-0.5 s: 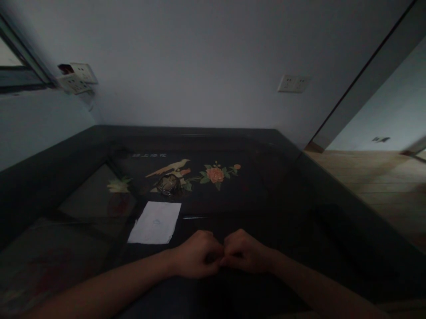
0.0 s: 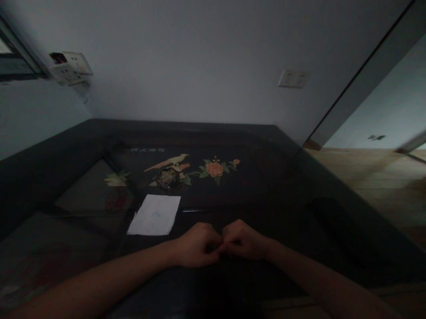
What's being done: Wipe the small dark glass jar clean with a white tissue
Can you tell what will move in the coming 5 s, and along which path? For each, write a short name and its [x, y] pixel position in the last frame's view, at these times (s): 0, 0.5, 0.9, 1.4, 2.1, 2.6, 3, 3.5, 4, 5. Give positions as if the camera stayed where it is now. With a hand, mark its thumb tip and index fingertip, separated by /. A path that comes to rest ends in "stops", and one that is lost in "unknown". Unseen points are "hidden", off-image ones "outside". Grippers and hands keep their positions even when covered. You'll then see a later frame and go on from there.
right hand: [221, 252]/[232, 258] [220, 255]/[233, 258] [220, 253]/[233, 257] [219, 254]/[232, 258] [220, 254]/[232, 256] [221, 252]/[231, 255] [219, 251]/[231, 255] [219, 250]/[231, 253] [219, 250]/[230, 254] [218, 239]/[229, 246]

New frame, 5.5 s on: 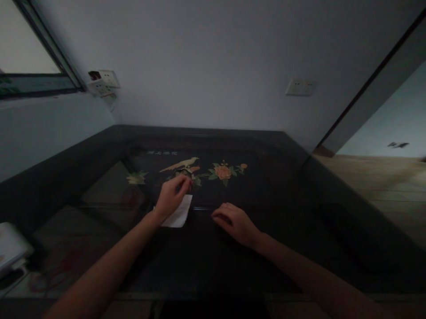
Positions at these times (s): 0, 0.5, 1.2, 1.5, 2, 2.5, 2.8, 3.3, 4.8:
small dark glass jar: [186, 178] [183, 179] [197, 186] [217, 201] [218, 204] [219, 204] [217, 200] [217, 198] hidden
white tissue: [177, 214] [174, 213] [235, 213] [246, 211] [249, 212] [248, 213] [247, 213] [245, 194] [222, 197]
left hand: [190, 183]/[191, 188] [186, 184]/[179, 167] [201, 194]/[193, 175] [218, 214]/[216, 189] [221, 219]/[214, 188] [221, 217]/[217, 192] [222, 213]/[215, 186] [227, 214]/[211, 180] [209, 192]/[221, 188]
right hand: [213, 219]/[212, 219] [181, 230]/[178, 213] [250, 229]/[243, 222] [254, 199]/[254, 204] [246, 202]/[247, 193] [253, 213]/[255, 202] [249, 208]/[252, 202] [252, 185]/[250, 184] [232, 220]/[223, 217]

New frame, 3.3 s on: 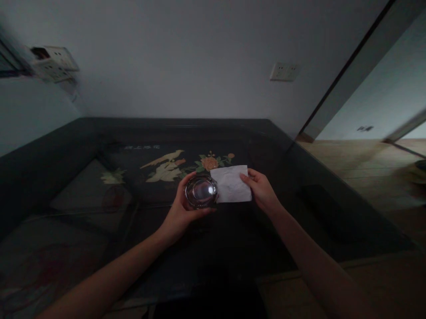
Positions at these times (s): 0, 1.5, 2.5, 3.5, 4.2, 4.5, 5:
white tissue: [231, 184] [202, 189] [207, 202] [202, 207] [207, 198] [215, 191] [215, 197]
left hand: [213, 207]/[195, 173] [193, 185]/[206, 180] [191, 183]/[200, 177] [193, 183]/[204, 185] [188, 186]/[197, 177] [200, 198]/[196, 176] [204, 201]/[199, 175]
right hand: [239, 175]/[236, 173] [218, 213]/[208, 211] [199, 217]/[197, 206] [206, 215]/[198, 208] [204, 210]/[199, 202] [214, 200]/[210, 193] [209, 213]/[205, 214]

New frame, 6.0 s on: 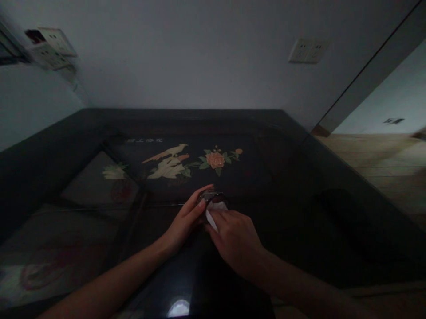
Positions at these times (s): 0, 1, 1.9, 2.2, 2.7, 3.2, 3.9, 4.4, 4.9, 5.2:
small dark glass jar: [212, 202] [210, 195] [205, 196] [200, 192] [193, 181] [193, 181] [194, 188] [189, 181] [191, 182] [192, 186]
white tissue: [214, 214] [226, 218] [219, 200] [213, 195] [194, 191] [192, 196] [209, 192] [196, 199] [192, 197] [205, 189]
left hand: [206, 199]/[211, 187] [208, 209]/[205, 180] [200, 191]/[207, 181] [193, 187]/[203, 178] [180, 181]/[188, 169] [176, 189]/[181, 166] [184, 184]/[194, 174] [175, 189]/[180, 167] [173, 191]/[177, 167] [181, 183]/[191, 170]
right hand: [210, 220]/[205, 217] [229, 202]/[220, 199] [210, 216]/[206, 212] [204, 210]/[203, 212] [187, 202]/[173, 187] [187, 205]/[175, 202] [200, 206]/[199, 212] [188, 196]/[176, 194] [183, 213]/[178, 209] [199, 206]/[197, 208]

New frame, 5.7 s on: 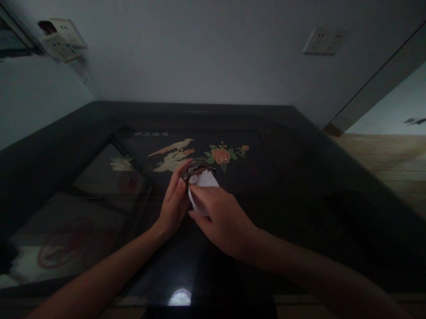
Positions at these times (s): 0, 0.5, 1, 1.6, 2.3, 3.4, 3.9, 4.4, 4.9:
small dark glass jar: [200, 175] [187, 176] [200, 183] [202, 180] [202, 180] [200, 178] [202, 179] [203, 185] [199, 178]
white tissue: [203, 188] [203, 194] [210, 188] [204, 191] [206, 196] [210, 193] [204, 192] [217, 187] [207, 191]
left hand: [184, 178]/[191, 162] [181, 191]/[175, 162] [190, 178]/[200, 168] [188, 176]/[195, 164] [186, 184]/[192, 165] [187, 185]/[191, 164] [185, 182]/[194, 164] [195, 179]/[204, 172] [184, 181]/[191, 163]
right hand: [193, 208]/[188, 201] [197, 193]/[183, 185] [203, 205]/[200, 206] [188, 208]/[187, 202] [188, 208]/[191, 205] [204, 188]/[203, 182] [194, 208]/[189, 201] [209, 206]/[208, 209] [194, 194]/[193, 189]

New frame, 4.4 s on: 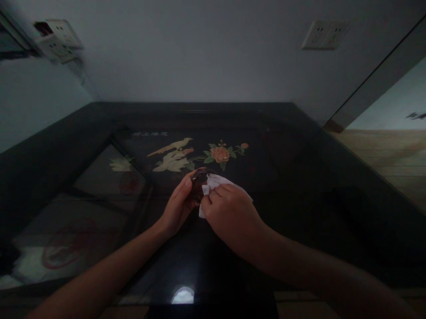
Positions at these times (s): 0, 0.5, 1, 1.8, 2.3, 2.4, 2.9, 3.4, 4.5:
small dark glass jar: [201, 184] [197, 177] [196, 176] [204, 182] [194, 176] [191, 175] [196, 175] stops
white tissue: [215, 186] [204, 190] [201, 194] [209, 188] [209, 195] [208, 195] [201, 183] [208, 178] [202, 186]
left hand: [192, 179]/[202, 171] [182, 180]/[189, 162] [178, 186]/[182, 162] [192, 179]/[200, 169] [187, 191]/[183, 162] [185, 194]/[179, 162] [182, 170]/[192, 161] [183, 167]/[201, 166] [183, 177]/[200, 168]
right hand: [207, 205]/[206, 208] [191, 193]/[190, 188] [184, 202]/[184, 199] [200, 206]/[200, 205] [203, 184]/[202, 176] [202, 185]/[199, 177] [195, 200]/[189, 192] [200, 190]/[200, 192] [194, 204]/[186, 190]

